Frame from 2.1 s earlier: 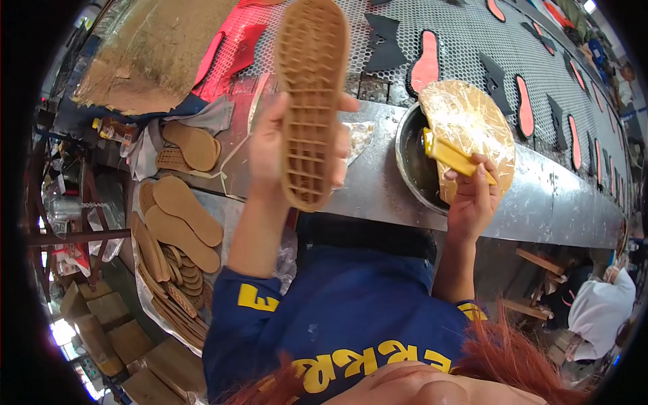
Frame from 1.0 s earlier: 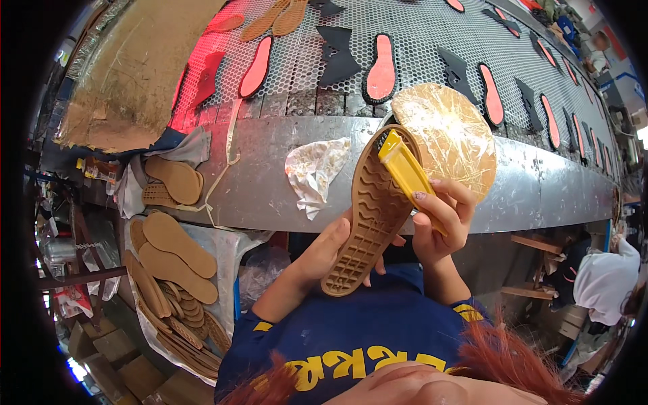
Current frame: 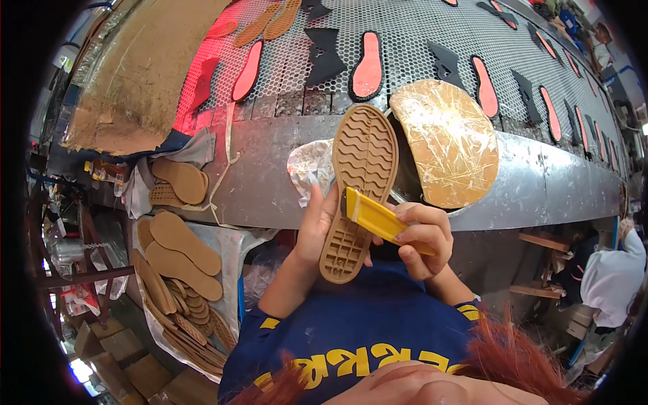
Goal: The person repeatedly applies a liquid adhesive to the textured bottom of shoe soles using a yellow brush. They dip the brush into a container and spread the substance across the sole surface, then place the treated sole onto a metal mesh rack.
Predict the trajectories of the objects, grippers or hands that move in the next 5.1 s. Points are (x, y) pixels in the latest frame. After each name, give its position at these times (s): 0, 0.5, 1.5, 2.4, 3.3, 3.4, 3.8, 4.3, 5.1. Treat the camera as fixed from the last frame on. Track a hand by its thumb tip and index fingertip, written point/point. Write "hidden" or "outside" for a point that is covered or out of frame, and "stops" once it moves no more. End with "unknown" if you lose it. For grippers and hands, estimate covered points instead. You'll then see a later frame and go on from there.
tan rubber shoe sole: (356, 192) (349, 177) (351, 203) (292, 204) (317, 227) (319, 227) (311, 221) (327, 212) (319, 213)
yellow glue brush: (385, 221) (377, 252) (379, 234) (421, 188) (394, 184) (383, 189) (320, 237) (304, 247) (315, 257)
left hand: (310, 182)/(365, 173) (306, 159)/(360, 148) (323, 171)/(373, 178) (325, 205)/(263, 172) (342, 229)/(308, 187) (336, 229)/(309, 184) (346, 217)/(300, 176) (371, 213)/(325, 162) (347, 220)/(340, 166)
right hand: (395, 249)/(400, 234) (393, 283)/(398, 264) (415, 218)/(406, 225) (438, 190)/(433, 184) (428, 237)/(416, 203) (413, 251)/(405, 214) (344, 312)/(335, 271) (341, 330)/(326, 285) (365, 338)/(356, 293)

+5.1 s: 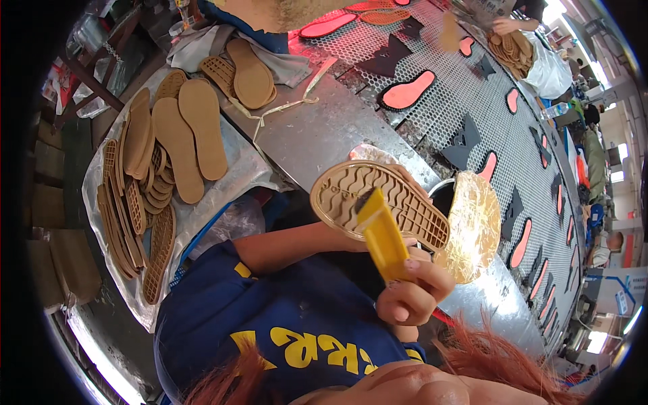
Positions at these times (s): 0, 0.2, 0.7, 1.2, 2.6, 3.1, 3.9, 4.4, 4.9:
tan rubber shoe sole: (381, 206) (384, 175) (427, 208) (426, 213) (428, 212) (424, 209) (444, 230) (493, 64) (469, 60)
yellow glue brush: (384, 237) (445, 236) (452, 188) (460, 205) (398, 250) (389, 254) (456, 232) (485, 263) (464, 248)
left hand: (402, 226)/(420, 188) (397, 198)/(405, 160) (377, 181)/(403, 206) (376, 184)/(394, 216) (385, 171)/(409, 201) (388, 168)/(414, 183) (400, 191)/(421, 206) (469, 75)/(465, 84) (293, 128)/(278, 98)
right hand: (387, 321)/(394, 283) (438, 265)/(455, 263) (447, 219)/(455, 204) (462, 231)/(467, 221) (399, 269)/(411, 263) (388, 281)/(398, 277) (469, 252)/(476, 242) (494, 291)/(499, 280) (471, 258)/(475, 249)

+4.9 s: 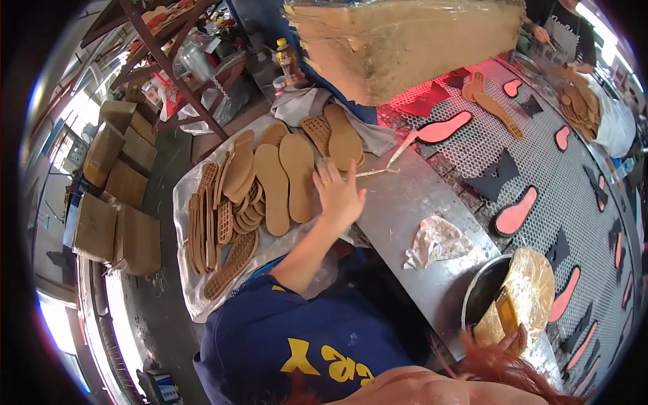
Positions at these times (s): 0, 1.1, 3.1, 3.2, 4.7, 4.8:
yellow glue brush: (508, 316) (482, 314) (480, 318) (480, 318) (482, 325) (483, 325)
tan rubber shoe sole: (342, 136) (342, 136) (330, 150) (334, 152) (437, 205) (437, 207)
left hand: (363, 188)/(351, 160) (357, 166)/(344, 158) (355, 164)/(318, 124) (356, 164)/(322, 127) (417, 208)/(449, 212) (418, 209)/(449, 213)
right hand: (514, 327)/(520, 317) (484, 311)/(484, 305) (480, 322)/(486, 316) (481, 321)/(486, 315) (483, 326)/(485, 318) (483, 327)/(485, 319)

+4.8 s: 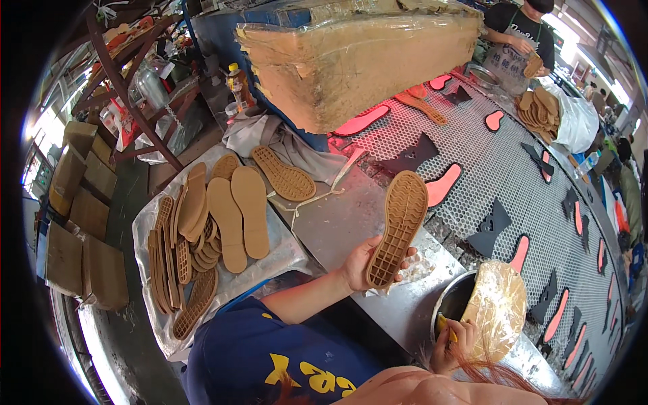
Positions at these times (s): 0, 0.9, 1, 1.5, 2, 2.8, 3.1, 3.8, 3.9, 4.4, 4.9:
yellow glue brush: (448, 328) (449, 332) (449, 332) (449, 335) (452, 339) (451, 343) (449, 342) (448, 338) (446, 336) (437, 330) (438, 325)
tan rubber shoe sole: (397, 230) (397, 230) (397, 230) (396, 229) (395, 230) (399, 235) (415, 259) (414, 298) (416, 295) (407, 298) (409, 291)
left hand: (380, 234)/(409, 236) (379, 237)/(409, 243) (378, 240)/(409, 244) (371, 241)/(405, 248) (363, 240)/(405, 249) (362, 245)/(409, 253) (381, 251)/(416, 272) (383, 282)/(411, 306) (384, 282)/(413, 304) (388, 282)/(405, 310) (385, 281)/(411, 298)
right hand: (448, 329)/(449, 323) (447, 331)/(450, 326) (447, 331)/(450, 325) (447, 333)/(450, 328) (449, 336)/(452, 331) (453, 341)/(455, 337) (450, 339)/(453, 337) (444, 341)/(447, 340) (443, 340)/(446, 338) (439, 328)/(441, 326) (440, 322)/(441, 321)

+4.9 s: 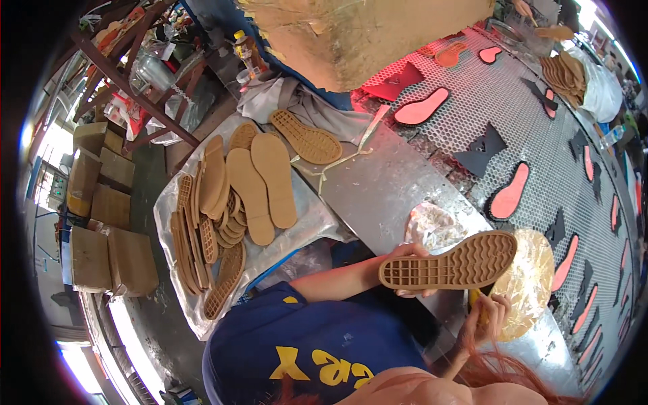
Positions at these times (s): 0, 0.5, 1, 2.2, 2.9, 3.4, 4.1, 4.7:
yellow glue brush: (478, 304) (478, 305) (484, 305) (481, 269) (454, 278) (440, 296) (421, 312) (496, 303)
tan rubber shoe sole: (451, 266) (446, 260) (438, 256) (435, 269) (438, 263) (440, 260) (434, 260) (429, 254)
left hand: (425, 253)/(452, 273) (415, 251)/(452, 267) (409, 258)/(444, 272) (404, 275)/(435, 286) (417, 252)/(440, 278) (420, 245)/(437, 275) (416, 252)/(446, 261) (412, 264)/(445, 256)
right hand: (480, 300)/(482, 299) (477, 308)/(480, 307) (486, 308)/(490, 304) (464, 294)/(483, 276) (441, 300)/(457, 287) (428, 316)/(445, 299) (413, 333)/(431, 317) (502, 322)/(503, 305)

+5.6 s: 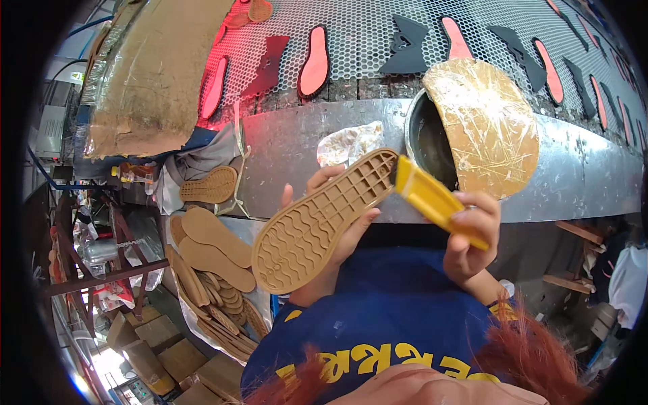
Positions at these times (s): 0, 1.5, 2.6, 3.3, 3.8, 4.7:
yellow glue brush: (437, 200) (408, 196) (343, 248) (321, 265) (322, 274) (372, 212)
tan rubber shoe sole: (322, 218) (335, 228) (339, 224) (343, 228) (344, 230) (338, 183)
left hand: (381, 221)/(330, 173) (379, 219)/(324, 191) (373, 200)/(325, 177) (387, 222)/(354, 174) (346, 205)/(377, 193) (309, 172)/(364, 179)
right hand: (450, 247)/(455, 213) (399, 233)/(418, 208) (361, 291)/(368, 263) (347, 322)/(349, 295) (355, 325)/(352, 299) (392, 220)/(389, 213)

